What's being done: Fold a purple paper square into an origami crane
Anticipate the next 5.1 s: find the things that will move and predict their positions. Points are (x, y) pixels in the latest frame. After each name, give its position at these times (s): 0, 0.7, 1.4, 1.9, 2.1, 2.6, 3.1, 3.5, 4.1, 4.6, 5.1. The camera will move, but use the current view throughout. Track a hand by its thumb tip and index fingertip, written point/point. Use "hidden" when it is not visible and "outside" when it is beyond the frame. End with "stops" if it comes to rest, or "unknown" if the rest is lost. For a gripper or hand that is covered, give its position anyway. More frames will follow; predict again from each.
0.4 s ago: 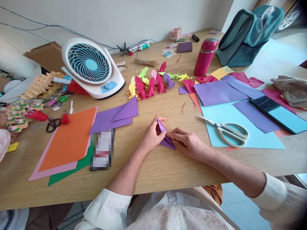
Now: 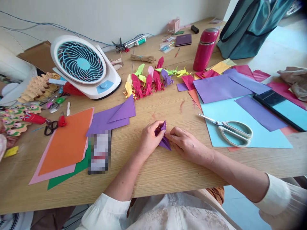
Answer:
purple folded origami paper: (164, 137) (163, 140) (160, 141) (160, 141) (161, 141) (157, 145) (155, 151) (155, 151) (160, 148) (161, 152) (161, 152)
left hand: (163, 130)/(166, 125) (162, 134)/(165, 132) (166, 139)/(167, 137) (169, 138)/(169, 136) (167, 138)/(169, 138) (161, 140)/(163, 139) (155, 144)/(157, 145) (154, 144)/(156, 145) (163, 146)/(161, 144) (157, 145)/(161, 145) (156, 146)/(160, 147)
right hand: (171, 141)/(166, 143) (174, 141)/(168, 144) (176, 134)/(168, 134) (175, 135)/(171, 135) (175, 133)/(171, 135) (175, 134)/(168, 132) (167, 144)/(161, 142) (162, 143)/(160, 143) (165, 141)/(163, 142) (165, 141)/(164, 143) (173, 158)/(169, 158)

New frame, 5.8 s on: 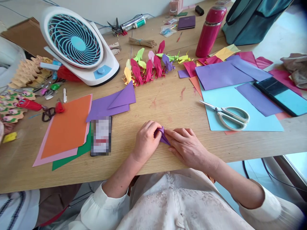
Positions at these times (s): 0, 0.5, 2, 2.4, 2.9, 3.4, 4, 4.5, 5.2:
purple folded origami paper: (163, 135) (162, 136) (159, 133) (159, 132) (159, 133) (159, 134) (159, 133) (167, 116) (165, 118)
left hand: (159, 130)/(162, 131) (160, 133)/(165, 133) (161, 143)/(166, 135) (161, 146)/(167, 138) (161, 149)/(167, 140) (164, 145)/(168, 140) (161, 126)/(162, 127) (162, 113)/(163, 115) (161, 113)/(159, 117)
right hand: (170, 147)/(162, 135) (173, 149)/(163, 146) (172, 155)/(169, 149) (173, 155)/(170, 150) (175, 155)/(169, 152) (175, 155)/(169, 152) (181, 145)/(174, 142) (172, 115)/(170, 119) (173, 115)/(171, 119)

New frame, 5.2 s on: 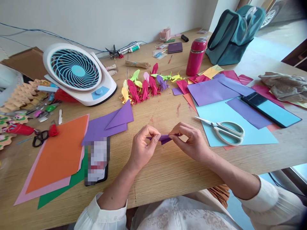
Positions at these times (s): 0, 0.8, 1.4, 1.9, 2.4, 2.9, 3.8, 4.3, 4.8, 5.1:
purple folded origami paper: (165, 139) (163, 135) (164, 141) (164, 142) (160, 136) (164, 144) (168, 132) (168, 133) (166, 138) (167, 142)
left hand: (160, 134)/(159, 139) (160, 134)/(157, 137) (165, 140)/(164, 142) (164, 141)/(164, 143) (154, 130)/(153, 135) (163, 137)/(159, 143) (164, 139)/(162, 129) (162, 137)/(167, 130) (162, 136)/(169, 130) (166, 136)/(170, 131)
right hand: (172, 136)/(171, 139) (174, 133)/(176, 136) (174, 138)/(173, 142) (173, 138)/(174, 142) (173, 135)/(177, 140) (168, 146)/(168, 145) (169, 138)/(174, 138) (171, 137)/(171, 120) (172, 139)/(164, 128) (172, 139)/(166, 132)

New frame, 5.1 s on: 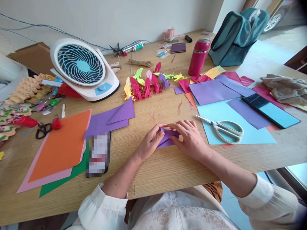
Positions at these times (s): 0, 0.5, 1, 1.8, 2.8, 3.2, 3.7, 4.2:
purple folded origami paper: (167, 137) (168, 133) (171, 135) (170, 137) (176, 139) stops
left hand: (166, 131)/(171, 127) (167, 138)/(167, 123) (165, 138)/(169, 131) (162, 140)/(166, 138) (167, 140)/(173, 136) (168, 140)/(173, 138) stops
right hand: (172, 135)/(166, 128) (175, 131)/(173, 131) (171, 131)/(170, 130) (172, 133)/(171, 133) (180, 132)/(177, 132) (181, 134)/(178, 134) (177, 140)/(174, 131) (180, 132)/(178, 132)

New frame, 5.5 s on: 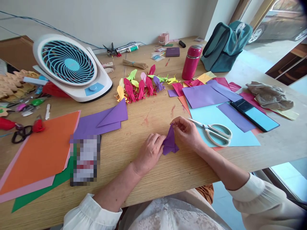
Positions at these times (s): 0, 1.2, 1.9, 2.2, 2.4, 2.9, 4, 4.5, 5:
purple folded origami paper: (170, 141) (176, 152) (161, 140) (161, 138) (163, 140) (161, 137) (160, 138) (162, 138) (162, 140)
left hand: (162, 146)/(168, 139) (169, 145)/(167, 136) (148, 131)/(150, 129) (145, 131)/(148, 128) (149, 132)/(152, 129) (142, 131)/(148, 128) (141, 130)/(144, 128) (144, 131)/(146, 126) (142, 132)/(143, 134)
right hand: (174, 126)/(171, 126) (166, 138)/(163, 139) (167, 132)/(165, 128) (167, 134)/(163, 121) (166, 136)/(160, 132) (167, 133)/(162, 133) (168, 138)/(159, 136) (167, 135)/(161, 134) (167, 136)/(160, 137)

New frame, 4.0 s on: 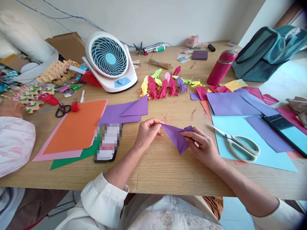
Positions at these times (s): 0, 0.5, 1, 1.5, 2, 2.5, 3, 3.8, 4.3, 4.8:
purple folded origami paper: (179, 137) (182, 137) (182, 139) (180, 139) (181, 136) (174, 142) (170, 146) (175, 143) (181, 143) (182, 140)
left hand: (162, 126)/(165, 125) (167, 127)/(169, 122) (165, 128)/(165, 129) (165, 128)/(167, 126) (170, 128)/(171, 122) (176, 133)/(184, 129) (172, 128)/(187, 130) (170, 147)/(179, 134) (174, 146)/(181, 142) (179, 142)/(181, 134)
right hand: (187, 138)/(178, 135) (187, 135)/(180, 134) (186, 137)/(179, 137) (185, 138)/(181, 137) (187, 135)/(183, 133) (178, 142)/(180, 134) (179, 138)/(180, 143) (177, 137)/(175, 135) (183, 135)/(178, 129) (181, 131)/(180, 131)

